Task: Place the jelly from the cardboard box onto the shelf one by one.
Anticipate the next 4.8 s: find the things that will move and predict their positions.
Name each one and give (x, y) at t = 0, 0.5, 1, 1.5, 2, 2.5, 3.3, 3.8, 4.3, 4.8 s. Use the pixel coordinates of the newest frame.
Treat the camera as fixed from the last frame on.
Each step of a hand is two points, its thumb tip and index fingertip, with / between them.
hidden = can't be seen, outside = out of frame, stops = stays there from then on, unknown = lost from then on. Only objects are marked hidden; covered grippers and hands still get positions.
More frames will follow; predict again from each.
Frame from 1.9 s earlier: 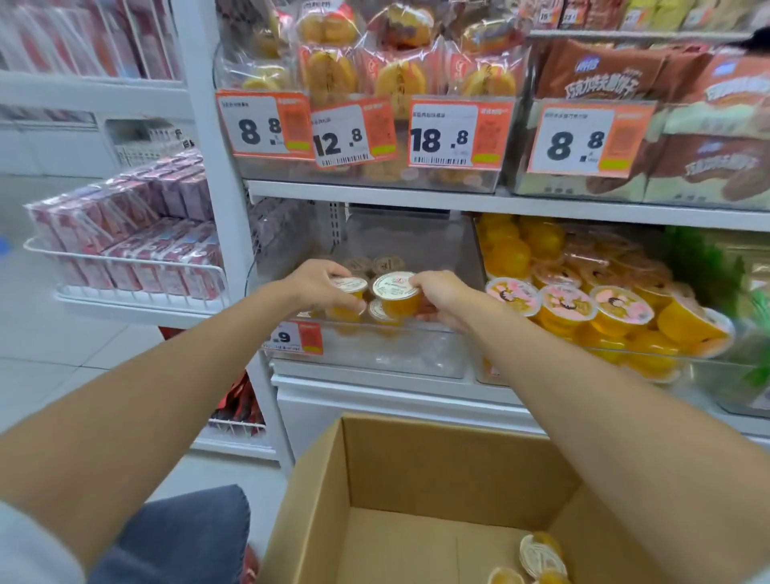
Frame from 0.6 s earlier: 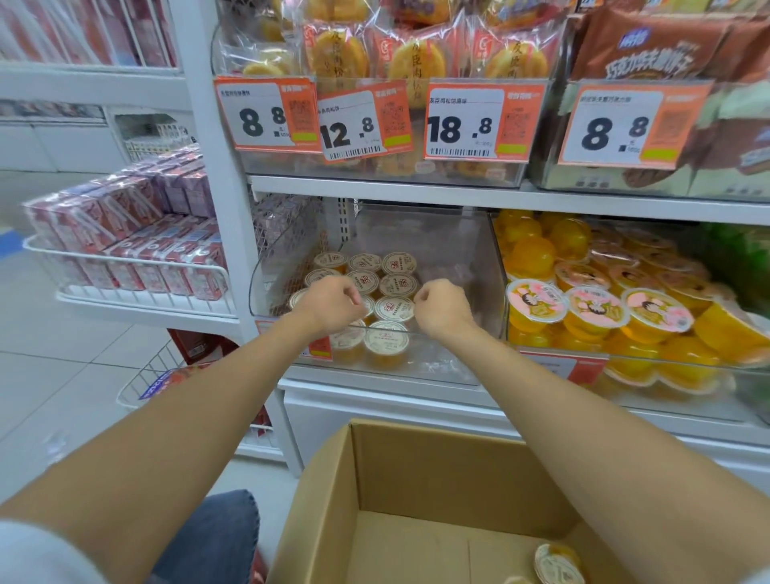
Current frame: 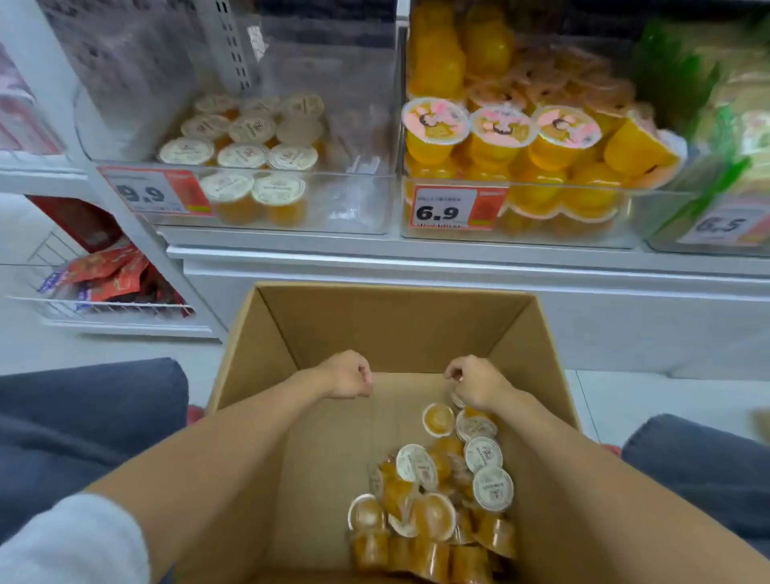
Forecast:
orange jelly cup with white lid: hidden (410, 459) (376, 375) (250, 160) (208, 85) (202, 84) (201, 77) stops
orange jelly cup with white lid: (476, 425) (477, 419) (421, 368) (315, 141) (248, 74) (245, 80) stops
orange jelly cup with white lid: hidden hidden hidden hidden hidden hidden hidden (415, 452) (397, 409) (303, 227)
orange jelly cup with white lid: hidden hidden hidden hidden hidden hidden hidden (475, 452) (457, 409) (358, 225)
left hand: (370, 393)/(371, 392) (407, 465)/(404, 456) (364, 371)/(371, 355) (282, 185)/(253, 131) (236, 85)/(209, 74) (205, 102)/(195, 56) (349, 281)/(341, 289) (430, 477)/(410, 450) (410, 430)/(392, 405) (320, 240)/(316, 210)
right hand: (459, 382)/(443, 385) (471, 431)/(469, 402) (425, 362)/(424, 351) (300, 168)/(339, 105) (224, 74)/(267, 60) (269, 126)/(256, 75) (413, 301)/(404, 303) (455, 473)/(469, 434) (437, 413)/(457, 395) (341, 252)/(360, 194)

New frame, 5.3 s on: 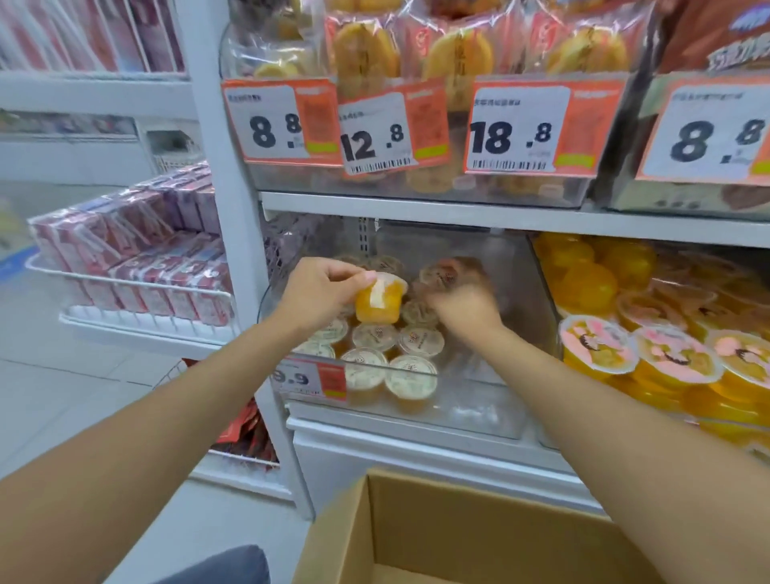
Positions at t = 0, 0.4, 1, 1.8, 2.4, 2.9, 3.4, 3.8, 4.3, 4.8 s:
orange jelly cup with white lid: (379, 297) (348, 287) (348, 288) (338, 287) stops
orange jelly cup with white lid: (438, 281) (419, 278) (420, 277) stops
orange jelly cup with white lid: hidden hidden hidden hidden outside outside (454, 525) (396, 307) (384, 296) (380, 292)
orange jelly cup with white lid: hidden hidden hidden hidden outside outside (497, 517) (457, 309) (422, 300) (423, 298)
left hand: (374, 276)/(372, 277) (345, 299)/(344, 285) (353, 304)/(354, 271) (477, 524)/(475, 528) outside outside (479, 551)/(451, 498) (420, 333)/(398, 291) (408, 310)/(393, 295) (454, 429)/(453, 430)
right hand: (412, 284)/(434, 271) (414, 280)/(431, 266) (415, 290)/(423, 261) (546, 513)/(533, 504) outside outside (509, 514)/(499, 495) (432, 331)/(468, 285) (410, 324)/(417, 299) (505, 430)/(497, 432)

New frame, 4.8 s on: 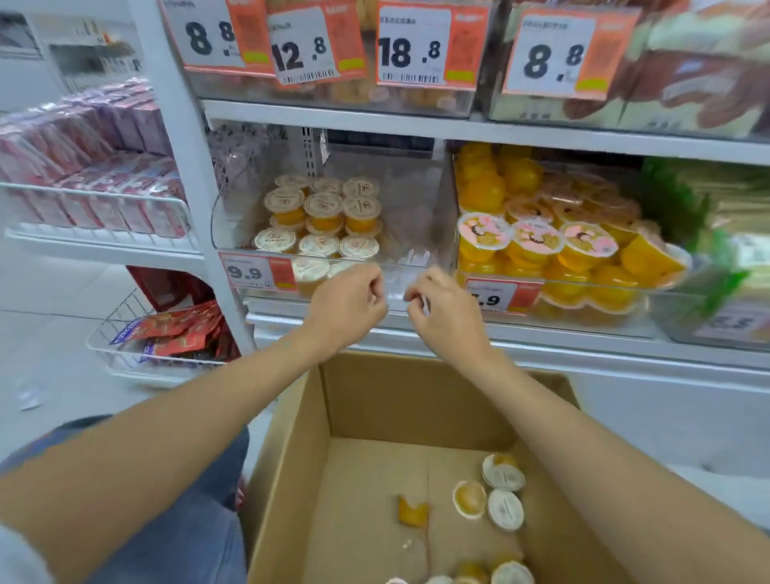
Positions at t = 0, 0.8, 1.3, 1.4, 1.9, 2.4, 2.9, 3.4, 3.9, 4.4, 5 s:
orange jelly cup with white lid: (413, 512) (421, 511) (410, 463) (405, 435) (329, 248) (279, 224) (270, 224) stops
orange jelly cup with white lid: (469, 499) (465, 496) (447, 452) (449, 434) (385, 256) (323, 232) (312, 232) stops
orange jelly cup with white lid: outside outside outside outside outside outside outside outside outside (421, 487) (295, 225)
orange jelly cup with white lid: hidden hidden hidden hidden hidden hidden hidden outside outside (478, 470) (369, 212)
left hand: (377, 299)/(376, 298) (427, 527)/(415, 511) (418, 471)/(406, 458) (414, 438)/(401, 421) (348, 269)/(336, 235) (292, 238)/(288, 227) (305, 242)/(304, 242) (400, 504)/(404, 502) outside (406, 476)/(406, 478) (270, 204)/(281, 218)
right hand: (415, 299)/(410, 301) (476, 511)/(461, 494) (444, 452)/(455, 437) (445, 435)/(448, 422) (372, 271)/(398, 247) (333, 241)/(337, 223) (347, 246)/(341, 251) (503, 526)/(499, 526) outside/(498, 553) (476, 460)/(477, 449) (362, 217)/(390, 185)

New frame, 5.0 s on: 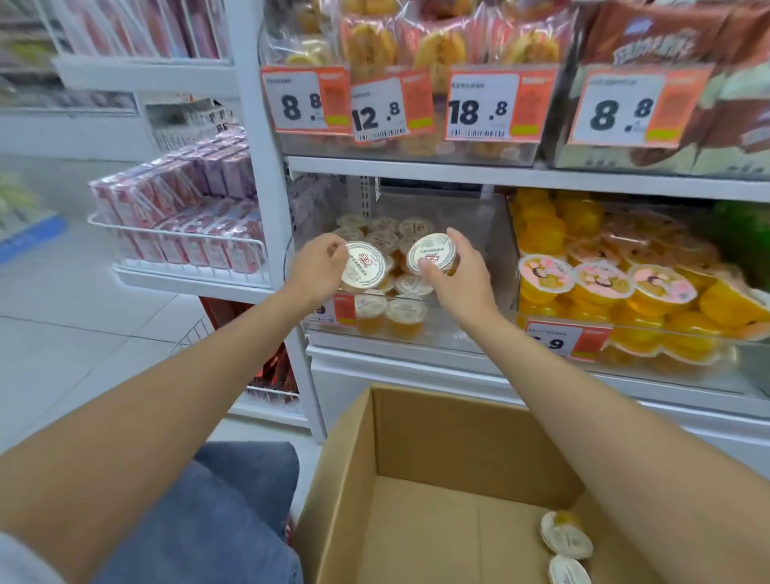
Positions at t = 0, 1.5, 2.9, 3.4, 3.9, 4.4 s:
orange jelly cup with white lid: (361, 266) (321, 281) stops
orange jelly cup with white lid: (432, 255) (409, 269) stops
orange jelly cup with white lid: outside outside outside (456, 511) (366, 272) (369, 291)
orange jelly cup with white lid: hidden hidden outside (498, 509) (427, 274) (407, 297)
left hand: (340, 247)/(347, 259) (431, 341)/(424, 343) outside (468, 514)/(456, 495) (382, 292)/(373, 253) (377, 287)/(378, 283)
right hand: (425, 259)/(451, 229) (503, 409)/(490, 411) outside (505, 501)/(503, 485) (446, 262)/(433, 275) (426, 290)/(420, 293)

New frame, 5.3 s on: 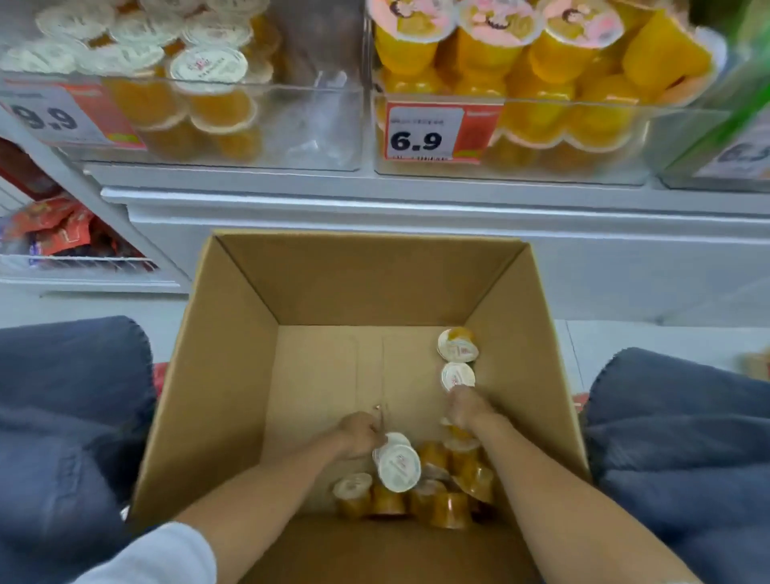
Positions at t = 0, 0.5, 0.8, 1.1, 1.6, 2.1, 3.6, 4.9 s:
orange jelly cup with white lid: (399, 468) (381, 436) (350, 370) (271, 268) outside outside hidden outside
orange jelly cup with white lid: hidden (438, 421) (394, 366) (340, 260) outside outside hidden outside
orange jelly cup with white lid: (390, 447) (390, 447) (390, 447) (390, 447) (390, 447) (390, 447) (390, 447) (246, 155)
left hand: (387, 440)/(383, 449) (383, 436)/(365, 433) (351, 362)/(346, 354) (308, 298)/(302, 268) outside outside (378, 444)/(372, 436) (256, 130)/(254, 99)
right hand: (452, 410)/(455, 402) (438, 423)/(445, 402) (397, 361)/(393, 343) (322, 297)/(339, 238) outside outside (439, 476)/(445, 453) (291, 179)/(305, 124)

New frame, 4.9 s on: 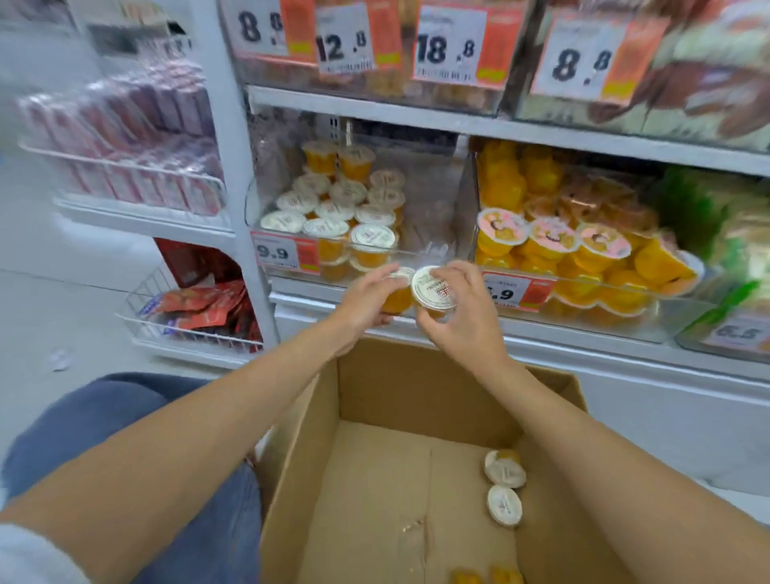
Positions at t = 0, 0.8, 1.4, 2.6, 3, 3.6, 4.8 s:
orange jelly cup with white lid: (396, 293) (323, 177) (314, 173) (305, 173) stops
orange jelly cup with white lid: (434, 291) (386, 175) (388, 171) stops
orange jelly cup with white lid: (507, 470) (507, 470) (507, 470) (507, 470) (507, 470) (471, 453) (354, 178)
orange jelly cup with white lid: (504, 506) (504, 506) (504, 506) (504, 506) (501, 503) (495, 500) (386, 185)
left hand: (406, 280)/(402, 261) (330, 187)/(304, 148) (311, 185)/(311, 166) (392, 418)/(394, 418) (480, 471)/(487, 463) (477, 459)/(464, 454) (352, 178)/(346, 162)
right hand: (420, 310)/(433, 280) (373, 186)/(389, 170) (387, 180)/(393, 158) (472, 440)/(466, 435) unknown

